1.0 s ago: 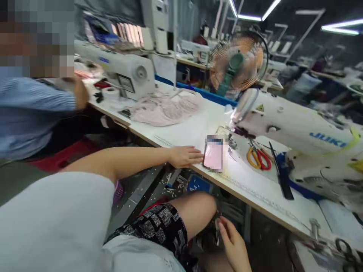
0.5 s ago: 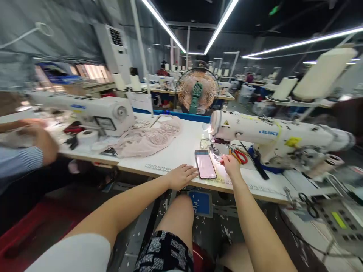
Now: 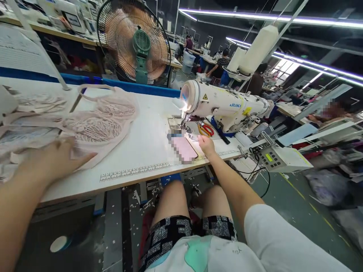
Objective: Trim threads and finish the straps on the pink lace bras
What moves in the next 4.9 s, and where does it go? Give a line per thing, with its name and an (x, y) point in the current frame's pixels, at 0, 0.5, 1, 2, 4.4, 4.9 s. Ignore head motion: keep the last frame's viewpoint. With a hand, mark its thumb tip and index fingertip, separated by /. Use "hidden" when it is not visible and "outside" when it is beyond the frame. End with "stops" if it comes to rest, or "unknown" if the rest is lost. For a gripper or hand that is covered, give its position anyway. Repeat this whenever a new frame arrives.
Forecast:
smartphone: (183, 147) (180, 145) (179, 145) (51, 148) hidden hidden
pink lace bra: (91, 128) (94, 130) (94, 134) (127, 142) hidden hidden
left hand: (94, 150)/(70, 137) (93, 153)/(74, 141) (91, 152)/(74, 139) (135, 172)/(133, 170) unknown
right hand: (196, 136)/(197, 142) (173, 143)/(173, 135) (173, 148)/(179, 132) (58, 166)/(77, 145) unknown

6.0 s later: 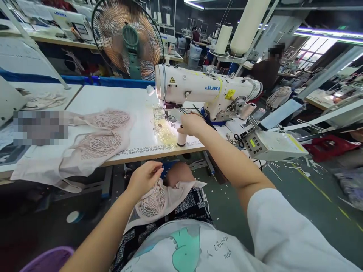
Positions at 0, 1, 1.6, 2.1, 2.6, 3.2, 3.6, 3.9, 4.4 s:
pink lace bra: (156, 202) (156, 202) (156, 202) (156, 202) (156, 202) (156, 202) (160, 199) (160, 199) (156, 211)
spool of pale pink thread: (182, 137) (189, 129) stops
hand sewing needle with thread: hidden hidden (190, 120) (259, 106) (241, 138) (226, 164) (193, 177) (173, 177) (156, 191)
left hand: (161, 167)/(162, 165) (190, 133)/(188, 128) (191, 132)/(189, 128) (181, 126)/(178, 122) (173, 121)/(168, 121) unknown
right hand: (180, 131)/(183, 126) (199, 124)/(195, 125) (197, 125)/(194, 127) (290, 101)/(281, 100) unknown

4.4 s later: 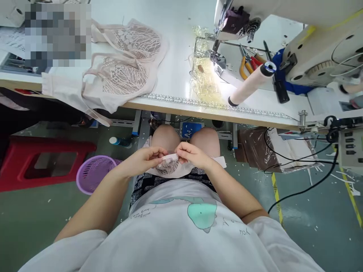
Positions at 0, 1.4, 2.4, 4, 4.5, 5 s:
pink lace bra: (170, 165) (186, 168) (185, 165) (178, 156) (174, 161) (176, 161)
hand sewing needle with thread: (175, 152) (191, 158) (208, 156) (286, 75) hidden hidden
left hand: (165, 159)/(169, 156) (185, 165)/(184, 166) (177, 160)/(177, 163) (169, 144)/(164, 144) (156, 151)/(158, 151) (165, 151)/(166, 151)
right hand: (177, 152)/(179, 156) (192, 161)/(192, 163) (209, 157)/(210, 161) (297, 66)/(293, 72) unknown

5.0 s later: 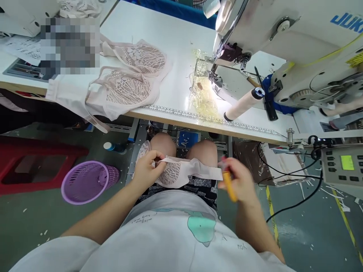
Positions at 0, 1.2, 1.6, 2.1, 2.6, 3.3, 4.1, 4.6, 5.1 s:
pink lace bra: (172, 172) (172, 174) (174, 177) (175, 176) (171, 176) (172, 175) (165, 173) (158, 171) (167, 172)
red and yellow handled scissors: hidden (198, 174) (194, 176) (195, 175) (179, 161) (191, 164) (186, 124) (199, 106) (199, 106)
left hand: (162, 161)/(163, 162) (164, 164)/(164, 166) (166, 165)/(166, 167) (167, 165)/(167, 167) (164, 164)/(165, 165) (162, 171)/(164, 177) (162, 157)/(159, 158) (153, 157)/(152, 158) (160, 163)/(158, 157)

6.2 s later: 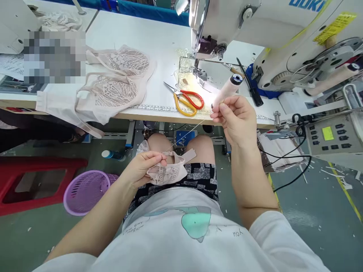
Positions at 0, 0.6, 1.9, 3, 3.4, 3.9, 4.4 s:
hand sewing needle with thread: (210, 116) (183, 156) (177, 156) (169, 159) (164, 161) (168, 159) (168, 154)
left hand: (165, 157)/(164, 159) (172, 161)/(171, 163) (167, 158)/(166, 163) (169, 159)/(170, 160) (164, 156)/(165, 157) (165, 160)/(167, 164) (167, 163)/(169, 167)
right hand: (220, 104)/(223, 105) (189, 146)/(190, 148) (180, 157)/(179, 158) (169, 160)/(168, 164) (167, 163)/(163, 163) (170, 163)/(170, 164) (170, 156)/(172, 160)

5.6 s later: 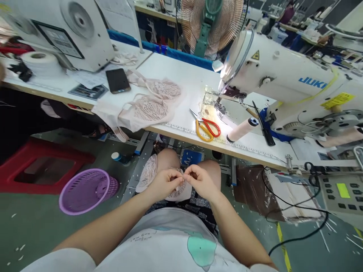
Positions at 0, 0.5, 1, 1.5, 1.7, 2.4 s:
pink lace bra: (177, 190) (176, 192) (180, 185) (182, 181) (183, 180) (177, 186)
hand sewing needle with thread: (183, 175) (182, 178) (191, 172) (228, 162) (243, 159) (181, 178)
left hand: (184, 179)/(182, 186) (182, 182)/(180, 187) (182, 179)/(180, 183) (183, 177)/(180, 181) (184, 176)/(180, 180) (176, 165)/(176, 170)
right hand: (183, 175)/(184, 178) (183, 176)/(185, 180) (198, 161)/(199, 165) (257, 159)/(256, 164) (279, 159)/(277, 168) (175, 184)/(175, 181)

